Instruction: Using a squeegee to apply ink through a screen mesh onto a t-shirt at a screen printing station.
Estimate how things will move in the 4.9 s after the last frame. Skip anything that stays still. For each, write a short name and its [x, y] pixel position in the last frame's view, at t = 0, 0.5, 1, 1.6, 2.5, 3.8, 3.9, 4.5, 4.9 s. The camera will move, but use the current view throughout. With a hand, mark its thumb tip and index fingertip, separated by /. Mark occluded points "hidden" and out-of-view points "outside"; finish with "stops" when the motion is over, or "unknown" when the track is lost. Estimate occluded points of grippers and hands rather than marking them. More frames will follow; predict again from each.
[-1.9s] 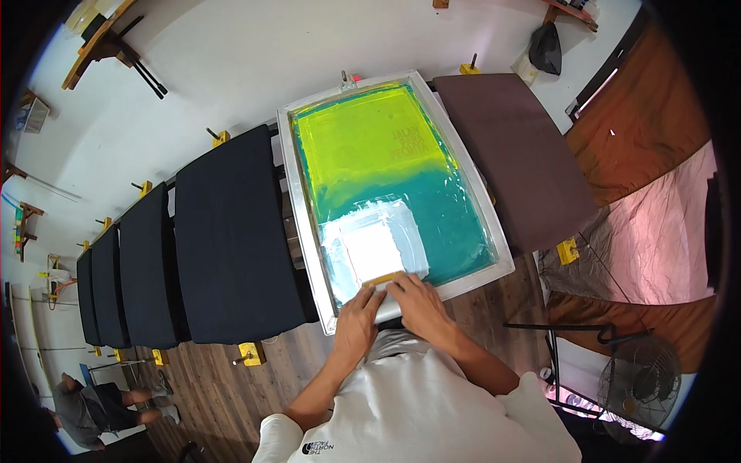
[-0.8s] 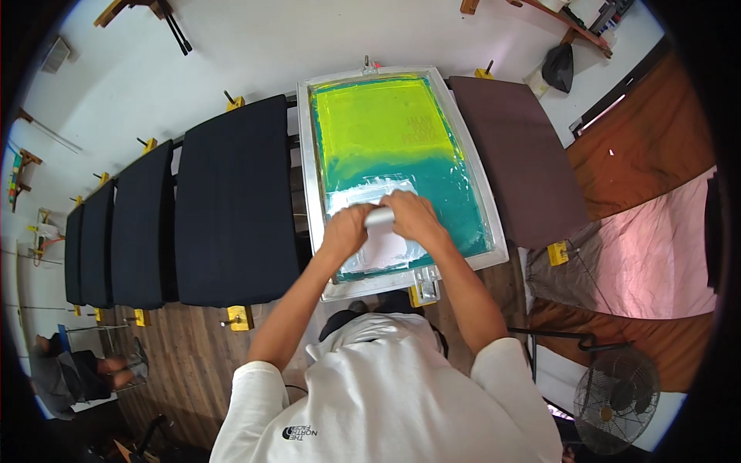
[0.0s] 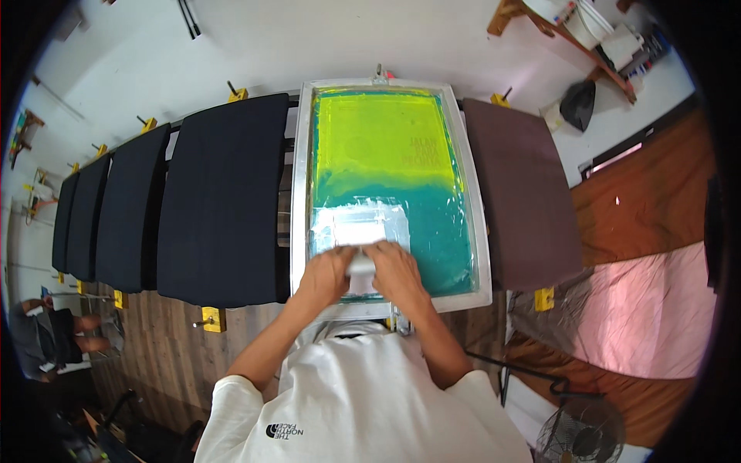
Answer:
squeegee with metal handle and yellow blade: [361, 259] [361, 294] [360, 254] [362, 245] [363, 256] stops
left hand: [341, 275]/[352, 251] [335, 315]/[354, 287] [339, 272]/[354, 246] [341, 265]/[356, 237] [341, 276]/[358, 246] [341, 280]/[359, 253] [342, 283]/[361, 255] [342, 292]/[361, 259] [342, 292]/[360, 259]
right hand: [382, 271]/[367, 251] [376, 307]/[367, 292] [378, 269]/[366, 247] [377, 256]/[366, 239] [383, 268]/[367, 245] [384, 275]/[370, 252] [385, 277]/[370, 254] [386, 281]/[370, 257] unknown

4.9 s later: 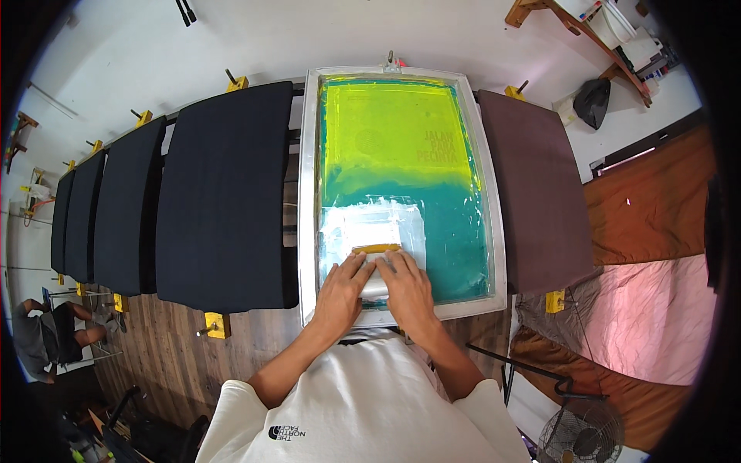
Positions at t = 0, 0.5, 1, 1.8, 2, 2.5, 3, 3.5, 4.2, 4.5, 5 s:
squeegee with metal handle and yellow blade: [375, 265] [377, 281] [376, 287] [377, 289] [377, 290] [379, 297] [380, 296] [374, 263] [372, 243] [377, 298] [371, 238]
left hand: [352, 297]/[371, 263] [351, 305]/[372, 272] [351, 308]/[372, 277] [351, 311]/[372, 281] [353, 313]/[373, 283] [354, 322]/[373, 290] [355, 310]/[374, 286] [352, 283]/[369, 254] [351, 258]/[367, 230] [354, 323]/[372, 291] [350, 251]/[365, 227]

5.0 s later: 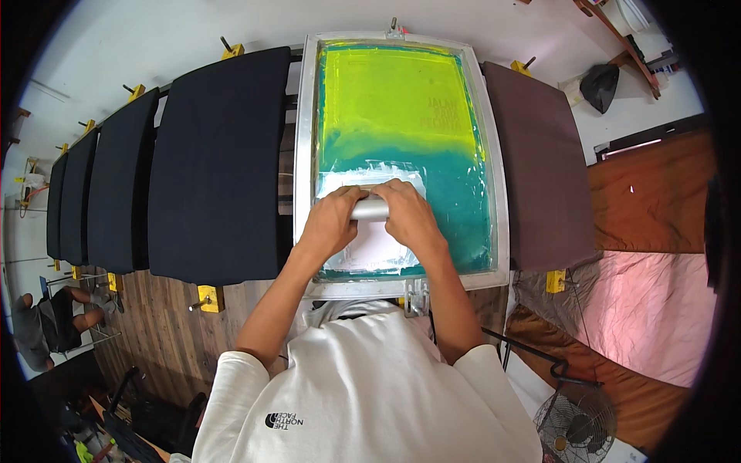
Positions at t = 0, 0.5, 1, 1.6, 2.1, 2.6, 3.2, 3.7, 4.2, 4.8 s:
squeegee with metal handle and yellow blade: [370, 206] [375, 281] [369, 224] [369, 227] [370, 229] [373, 236] [374, 249] [372, 255] [373, 261] [376, 270]
left hand: [348, 219]/[364, 194] [349, 301]/[368, 269] [344, 244]/[364, 211] [345, 250]/[363, 220] [342, 252]/[364, 219] [346, 257]/[368, 227] [348, 270]/[370, 238] [346, 277]/[368, 246] [349, 282]/[371, 252] [351, 295]/[372, 264]
right hand: [397, 213]/[377, 191] [400, 294]/[383, 269] [387, 230]/[376, 215] [392, 238]/[375, 217] [387, 238]/[378, 221] [396, 251]/[379, 227] [394, 256]/[381, 240] [395, 270]/[378, 245] [396, 276]/[380, 253] [394, 280]/[383, 264]

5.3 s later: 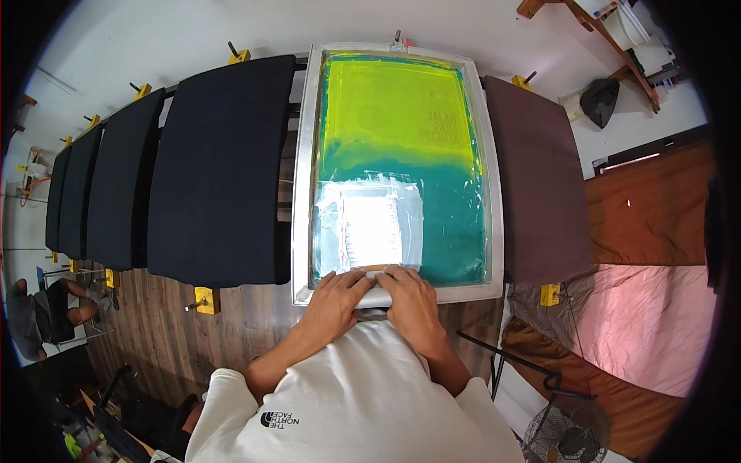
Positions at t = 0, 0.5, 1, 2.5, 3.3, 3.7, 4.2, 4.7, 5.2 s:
squeegee with metal handle and yellow blade: [374, 288] [370, 194] [372, 201] [362, 248] [360, 226] [357, 238] [378, 225] [377, 278] [387, 226]
left hand: [350, 306]/[370, 278] [347, 205]/[360, 192] [346, 209]/[363, 197] [341, 264]/[364, 239] [333, 232]/[355, 215] [335, 251]/[346, 230] [358, 235]/[374, 219] [354, 289]/[372, 268] [365, 228]/[375, 220]
right hand: [398, 298]/[381, 276] [391, 205]/[380, 194] [390, 211]/[381, 199] [377, 258]/[375, 243] [380, 231]/[366, 211] [381, 237]/[361, 228] [403, 236]/[385, 224] [400, 284]/[383, 263] [408, 233]/[393, 220]

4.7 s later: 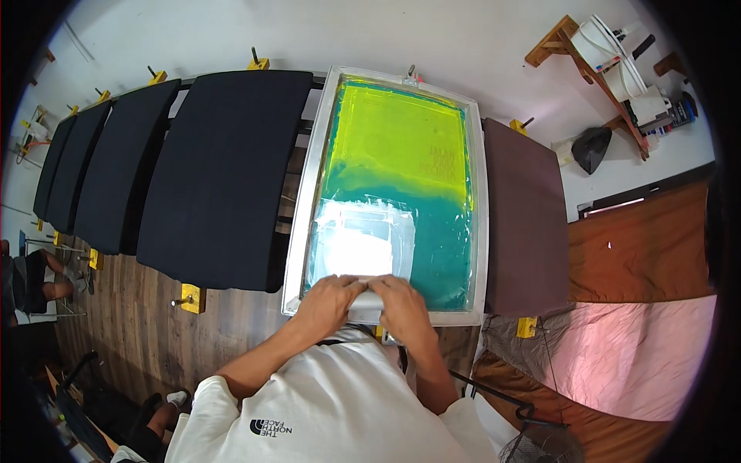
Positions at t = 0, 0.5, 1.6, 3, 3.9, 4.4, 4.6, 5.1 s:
squeegee with metal handle and yellow blade: [367, 296] [381, 249] [364, 267] [359, 277] [371, 244] [367, 296] [370, 248] [358, 303]
left hand: [343, 304]/[364, 286] [360, 248]/[371, 242] [339, 273]/[362, 259] [335, 283]/[359, 263] [349, 248]/[369, 235] [348, 302]/[359, 286] [350, 253]/[363, 241] [335, 317]/[355, 291]
right hand: [388, 304]/[373, 283] [400, 257]/[386, 244] [387, 278]/[372, 260] [383, 283]/[368, 265] [388, 252]/[378, 235] [385, 306]/[372, 283] [386, 255]/[377, 240] [376, 318]/[365, 293]

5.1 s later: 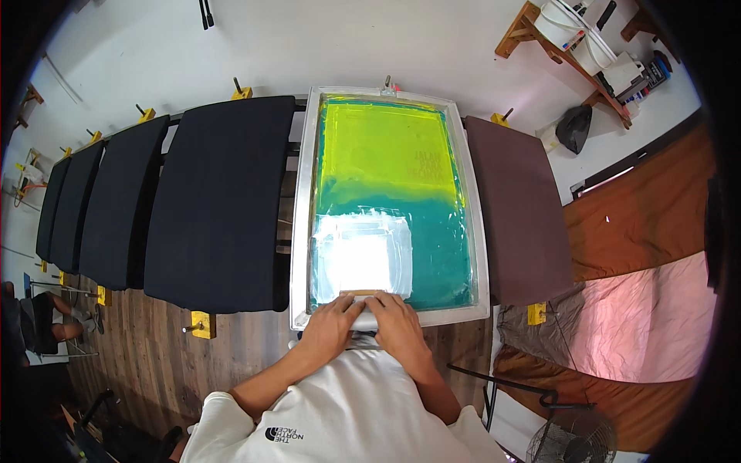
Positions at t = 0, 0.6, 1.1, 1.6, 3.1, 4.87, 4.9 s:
squeegee with metal handle and yellow blade: [365, 311] [370, 292] [364, 263] [364, 273] [368, 281] [366, 293] [367, 298]
left hand: [344, 328]/[360, 300] [350, 307]/[364, 283] [346, 281]/[361, 256] [342, 290]/[360, 262] [348, 301]/[363, 273] [349, 314]/[364, 284] [349, 314]/[364, 284]
right hand: [384, 324]/[370, 301] [389, 309]/[375, 283] [383, 275]/[372, 253] [381, 286]/[369, 265] [388, 294]/[372, 273] [387, 306]/[375, 289] [388, 305]/[376, 288]

